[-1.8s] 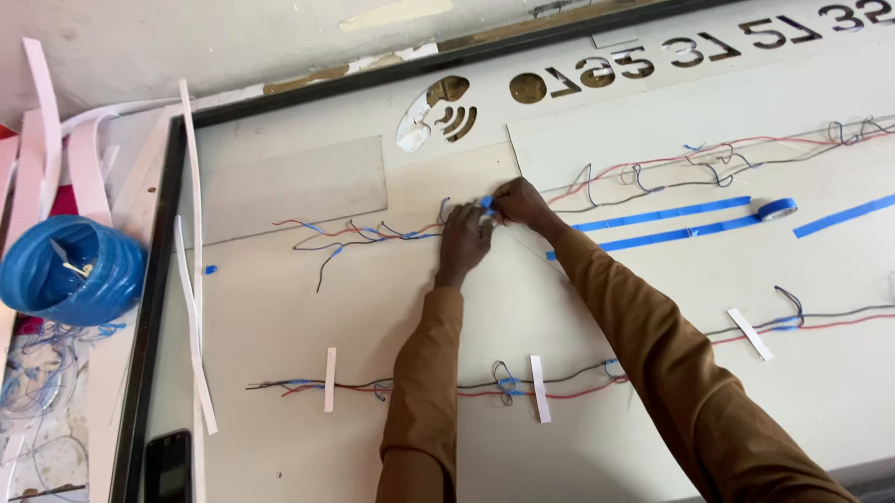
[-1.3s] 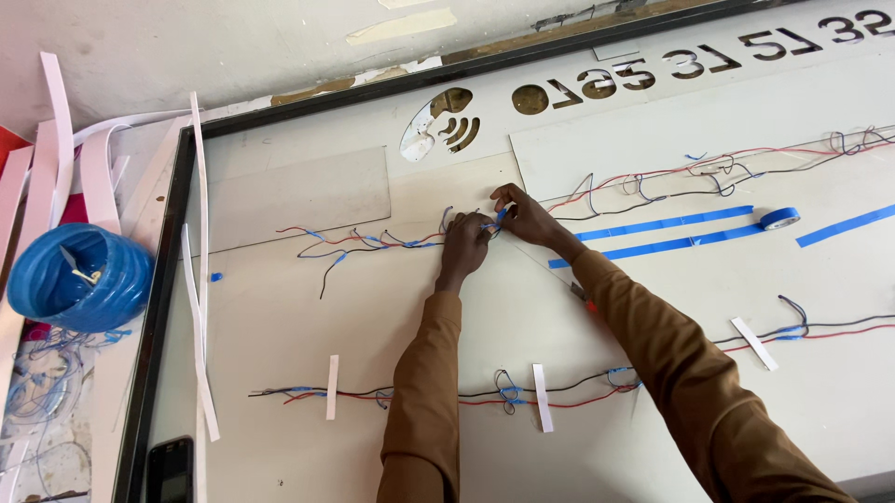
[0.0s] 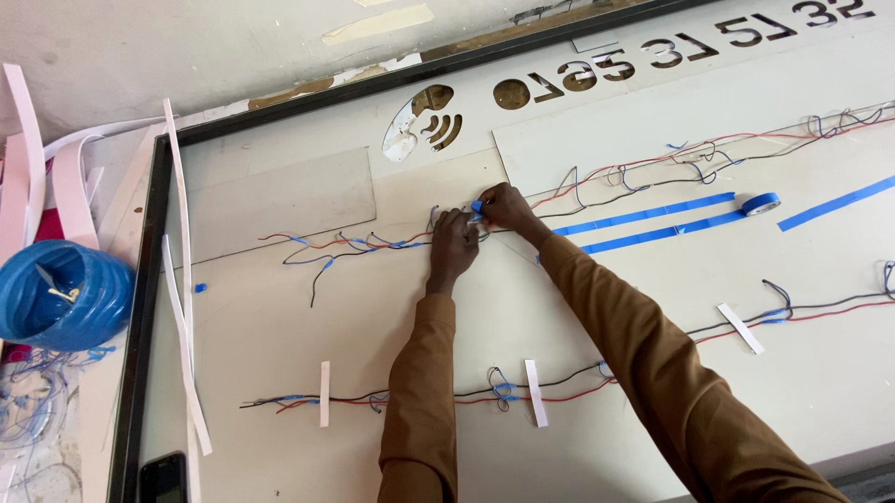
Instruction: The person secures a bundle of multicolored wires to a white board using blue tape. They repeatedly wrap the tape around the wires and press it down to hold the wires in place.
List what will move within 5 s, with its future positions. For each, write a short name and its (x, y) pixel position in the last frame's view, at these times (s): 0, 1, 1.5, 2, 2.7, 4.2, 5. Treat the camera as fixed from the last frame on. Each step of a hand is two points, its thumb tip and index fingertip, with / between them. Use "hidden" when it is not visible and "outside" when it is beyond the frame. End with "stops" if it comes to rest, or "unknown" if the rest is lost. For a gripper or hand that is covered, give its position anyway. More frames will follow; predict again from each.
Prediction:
short piece of blue tape: (477, 207) (482, 224) (484, 207) (482, 221) (493, 227) (477, 222) (479, 222)
left hand: (483, 223)/(482, 214) (477, 215)/(488, 215) (483, 221)/(491, 208) (489, 216)/(489, 217) (495, 223)/(499, 223) (473, 208)/(480, 213) (481, 221)/(486, 206)
right hand: (468, 214)/(463, 218) (484, 221)/(468, 218) (475, 217)/(471, 223) (478, 229)/(467, 201) (483, 219)/(469, 205) (464, 230)/(463, 206) (474, 221)/(461, 223)

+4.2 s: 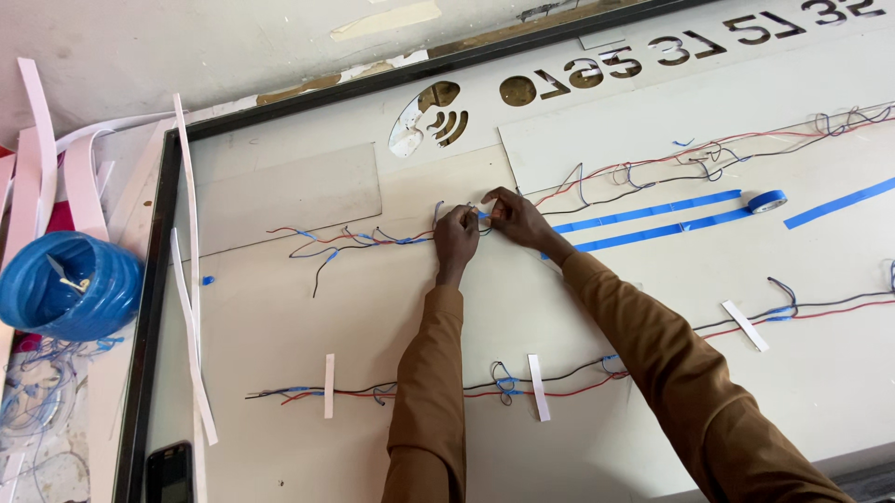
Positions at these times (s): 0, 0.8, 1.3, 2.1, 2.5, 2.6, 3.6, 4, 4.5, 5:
strip of blue tape: (583, 224) (583, 224) (583, 224) (583, 224) (583, 224) (583, 224) (605, 243) (550, 257) (511, 273) (490, 272)
left hand: (477, 202)/(484, 207) (485, 214)/(490, 200) (477, 205)/(473, 190) (496, 229)/(496, 226) (452, 211)/(449, 205) (440, 225)/(439, 227) (441, 246)/(442, 247) (478, 226)/(479, 214) (491, 223)/(485, 222) (465, 238)/(462, 231)
right hand: (468, 223)/(467, 200) (477, 215)/(465, 216) (467, 222)/(466, 221) (470, 223)/(467, 214) (495, 191)/(496, 179) (528, 216)/(522, 211) (551, 214)/(553, 216) (517, 217)/(513, 220) (492, 231)/(486, 225) (471, 249)/(473, 257)

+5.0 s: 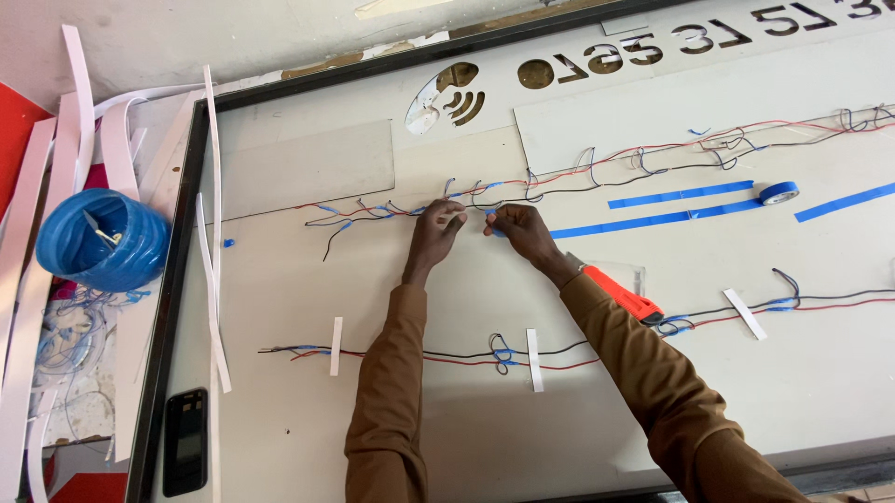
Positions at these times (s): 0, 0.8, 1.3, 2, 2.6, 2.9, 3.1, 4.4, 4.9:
strip of blue tape: (494, 224) (473, 214) (456, 195) (457, 207) (450, 172) (448, 169) (452, 168) (446, 188) (455, 176)
left hand: (477, 210)/(475, 204) (461, 194)/(464, 189) (460, 193)/(462, 173) (459, 195)/(470, 189) (470, 199)/(466, 194) (465, 196)/(465, 190) (463, 191)/(467, 187) (466, 192)/(473, 194) (467, 199)/(471, 199)
right hand: (482, 221)/(483, 228) (457, 206)/(456, 210) (450, 192)/(447, 193) (451, 196)/(450, 207) (445, 182)/(442, 189) (443, 178)/(442, 186) (440, 175)/(441, 185) (461, 192)/(448, 191) (463, 199)/(456, 198)

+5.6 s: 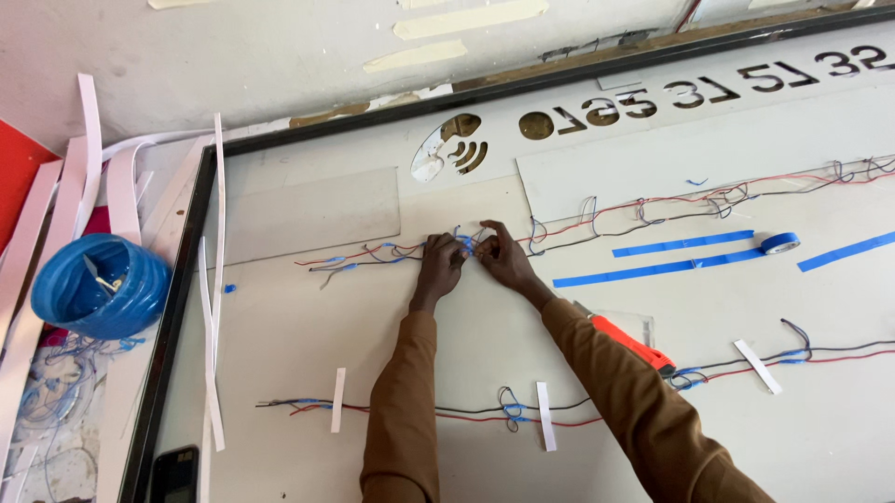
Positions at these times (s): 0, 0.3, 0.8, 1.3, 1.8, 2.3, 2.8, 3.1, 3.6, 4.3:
red and black wire bundle: (589, 222) (591, 223) (593, 224) (581, 213) (561, 219) (570, 225) stops
strip of blue tape: (466, 243) (468, 253) (470, 261) (463, 244) (450, 257) (463, 242) (465, 242) (462, 256) (458, 255) (463, 247)
left hand: (477, 251)/(476, 249) (478, 249)/(479, 253) (478, 247)/(481, 254) (466, 239)/(468, 249) (455, 246)/(454, 259) (465, 248)/(470, 250) (462, 251)/(469, 243) (466, 249)/(473, 253) stops
right hand: (475, 257)/(472, 219) (466, 255)/(464, 226) (471, 264)/(458, 235) (460, 252)/(454, 233) (459, 260)/(448, 232) (454, 232)/(457, 239) (460, 219)/(467, 222) (471, 265)/(464, 231) (451, 250)/(449, 248) (454, 232)/(453, 234)

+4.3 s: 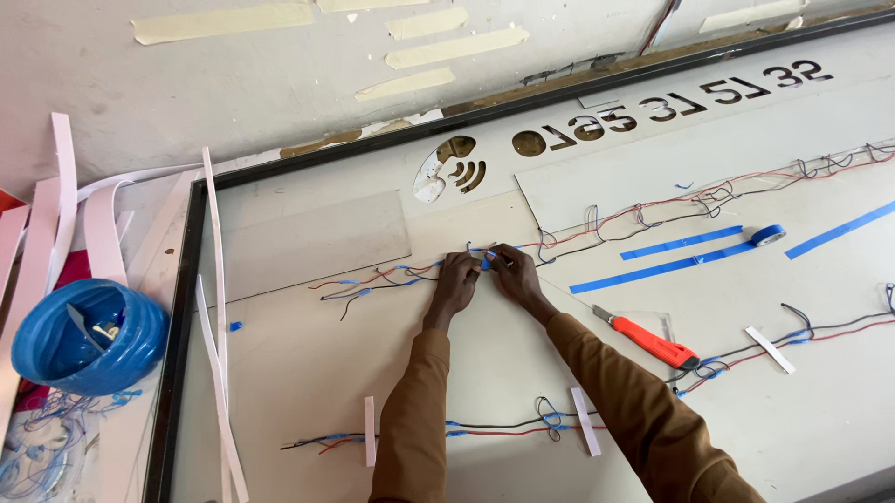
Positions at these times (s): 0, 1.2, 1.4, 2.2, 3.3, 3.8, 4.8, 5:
right hand: (477, 249)/(475, 252) (491, 284)/(482, 250) (491, 272)/(480, 246) (469, 250)/(478, 262) (468, 242)/(476, 259) (465, 243)/(469, 248) (479, 269)/(468, 252) (481, 263)/(472, 246)

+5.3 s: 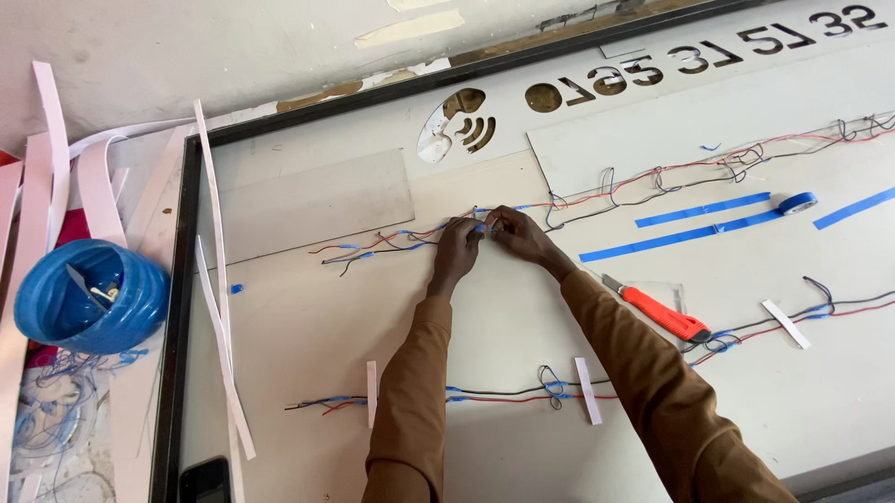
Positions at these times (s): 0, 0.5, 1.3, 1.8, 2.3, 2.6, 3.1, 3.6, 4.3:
left hand: (494, 221)/(498, 225) (484, 225)/(493, 220) (483, 230)/(483, 199) (488, 226)/(487, 202) (491, 228)/(495, 231) (488, 232)/(494, 216) (491, 230)/(496, 228) stops
right hand: (481, 237)/(469, 221) (475, 227)/(470, 223) (481, 208)/(484, 213) (465, 223)/(466, 225) (471, 213)/(472, 211) (480, 220)/(478, 224) (485, 241)/(479, 210) (484, 235)/(480, 233) (482, 227)/(482, 220)

